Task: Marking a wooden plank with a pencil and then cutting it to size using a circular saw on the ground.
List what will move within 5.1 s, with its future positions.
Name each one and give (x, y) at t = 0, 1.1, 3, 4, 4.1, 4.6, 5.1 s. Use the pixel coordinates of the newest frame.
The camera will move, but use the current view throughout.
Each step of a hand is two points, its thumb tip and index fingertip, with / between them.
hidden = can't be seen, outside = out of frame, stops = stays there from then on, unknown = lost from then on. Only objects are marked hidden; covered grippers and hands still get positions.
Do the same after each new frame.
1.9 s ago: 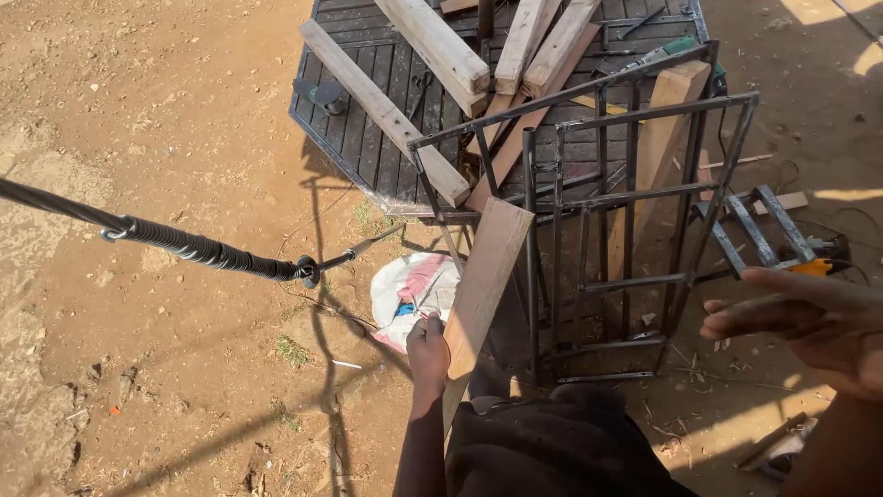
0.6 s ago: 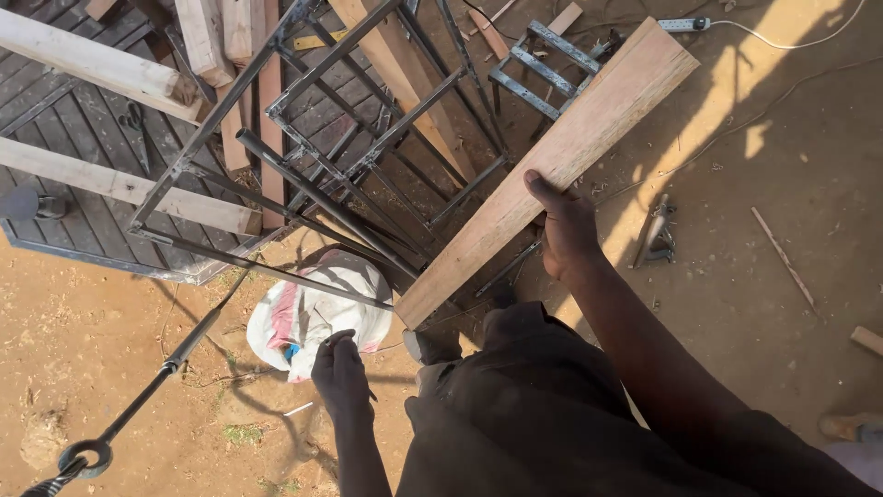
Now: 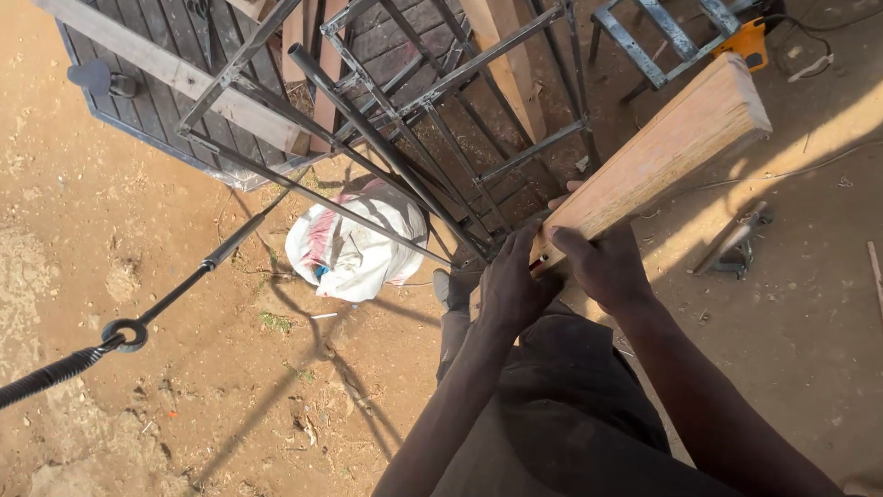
long light wooden plank: (642, 163) (483, 172) (445, 150) (444, 150) (445, 149) (452, 151) (462, 162)
red and black pencil: (538, 262) (411, 319) (432, 305) (455, 299) (451, 298) (440, 303) (435, 307)
left hand: (558, 279)/(538, 220) (428, 310)/(429, 315) (450, 294)/(448, 300) (474, 291)/(470, 295) (471, 290)/(467, 294) (460, 293)/(456, 297) (454, 296)/(451, 299)
right hand: (553, 230)/(569, 187) (468, 191)/(488, 169) (436, 174)/(466, 165) (443, 175)/(469, 167) (441, 177)/(470, 169) (446, 184)/(470, 170) (450, 192)/(477, 178)

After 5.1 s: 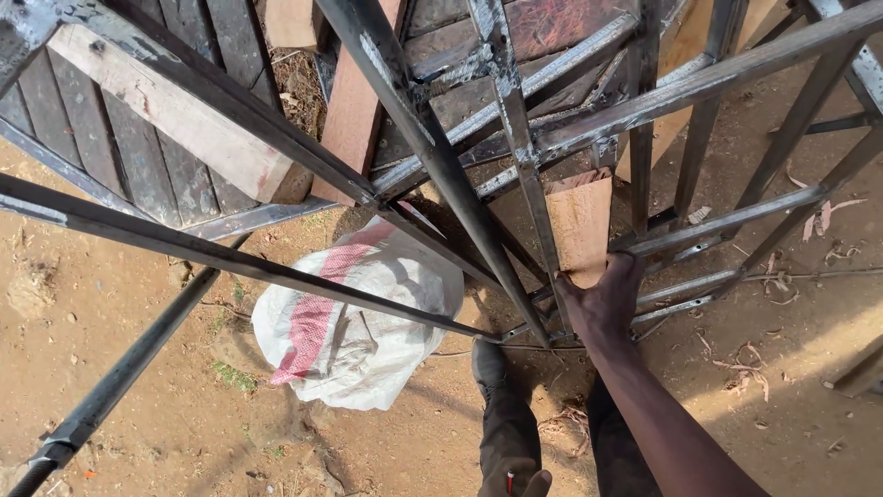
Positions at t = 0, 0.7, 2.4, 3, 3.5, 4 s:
long light wooden plank: (581, 228) (579, 226) outside hidden hidden hidden
red and black pencil: (509, 482) (521, 483) hidden outside outside hidden
left hand: (546, 468)/(536, 465) (558, 473)/(547, 471) outside outside outside unknown

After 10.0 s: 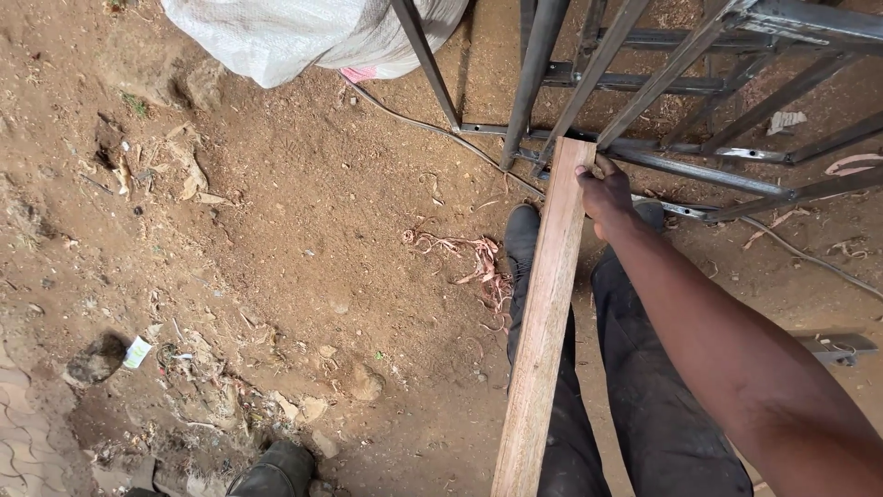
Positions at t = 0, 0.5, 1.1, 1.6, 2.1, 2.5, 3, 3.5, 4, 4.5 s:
long light wooden plank: (544, 318) (481, 372) (575, 188) (563, 266) (566, 245) (565, 242) (564, 244) (604, 298) outside outside
red and black pencil: hidden hidden (552, 114) (554, 170) (555, 165) (553, 165) (552, 168) (687, 210) outside outside
right hand: (583, 165)/(594, 156) (539, 348)/(505, 295) (507, 295)/(501, 280) (547, 297)/(539, 291) (539, 300)/(530, 299) (533, 304)/(527, 304) (533, 301)/(526, 303) (605, 345)/(566, 328) outside outside

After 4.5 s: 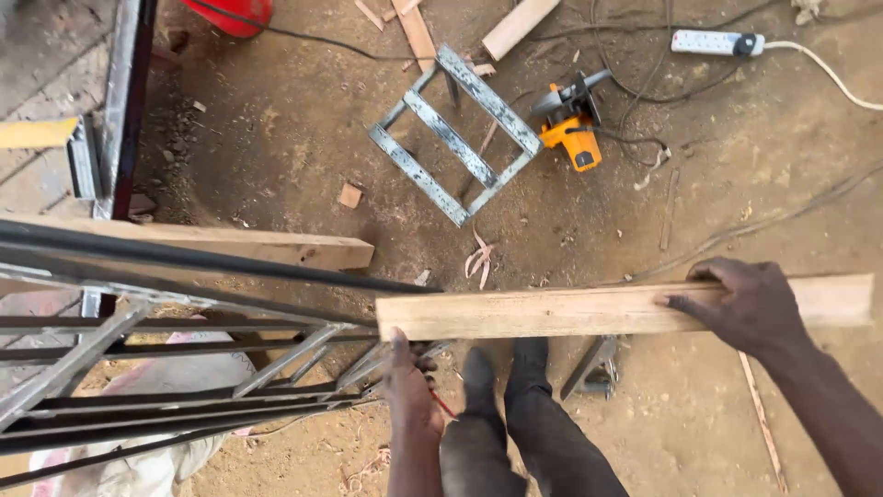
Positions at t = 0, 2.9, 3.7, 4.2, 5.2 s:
long light wooden plank: (621, 309) (505, 110) stops
orange and grey circular saw: (571, 121) (728, 80) (699, 91) (694, 90) (689, 89)
right hand: (665, 305)/(694, 278) (712, 111)/(704, 102) (692, 122)/(676, 111) (689, 120)/(673, 110) (708, 120)/(684, 114)

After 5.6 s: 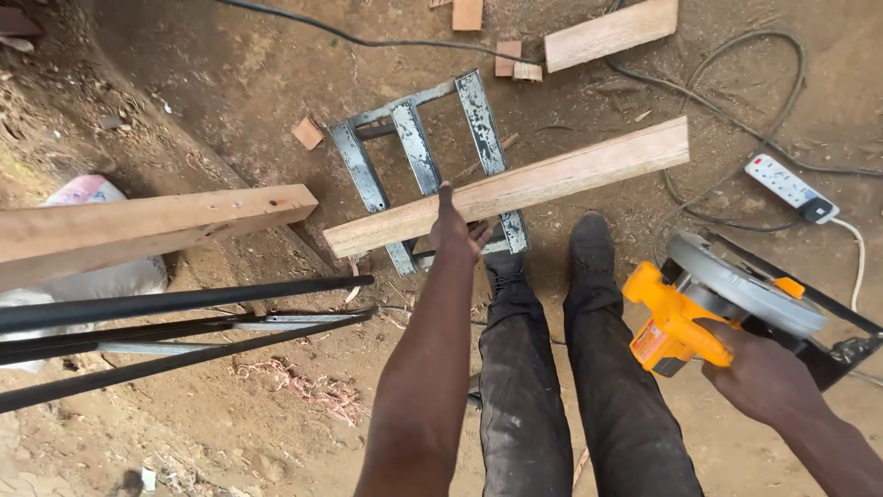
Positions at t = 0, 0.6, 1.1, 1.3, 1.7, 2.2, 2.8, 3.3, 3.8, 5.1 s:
long light wooden plank: (508, 189) (527, 185) stops
orange and grey circular saw: (720, 306) (677, 295) (742, 306) (778, 319) (769, 288) (778, 268) (821, 208) (848, 171) (858, 166) (846, 167)
left hand: (442, 186)/(454, 215) (466, 172)/(479, 198) (500, 204)/(517, 228) (641, 243)/(655, 282) (643, 259)/(646, 304) (648, 242)/(679, 276) (690, 191)/(727, 236) (721, 164)/(763, 203) (748, 163)/(788, 191) (741, 154)/(791, 196)
right hand: (709, 366)/(696, 324) (671, 368)/(656, 325) (748, 397)/(717, 339) (796, 405)/(742, 336) (774, 434)/(762, 348) (792, 388)/(769, 330) (879, 312)/(811, 273) outside/(850, 263) outside/(880, 256) outside

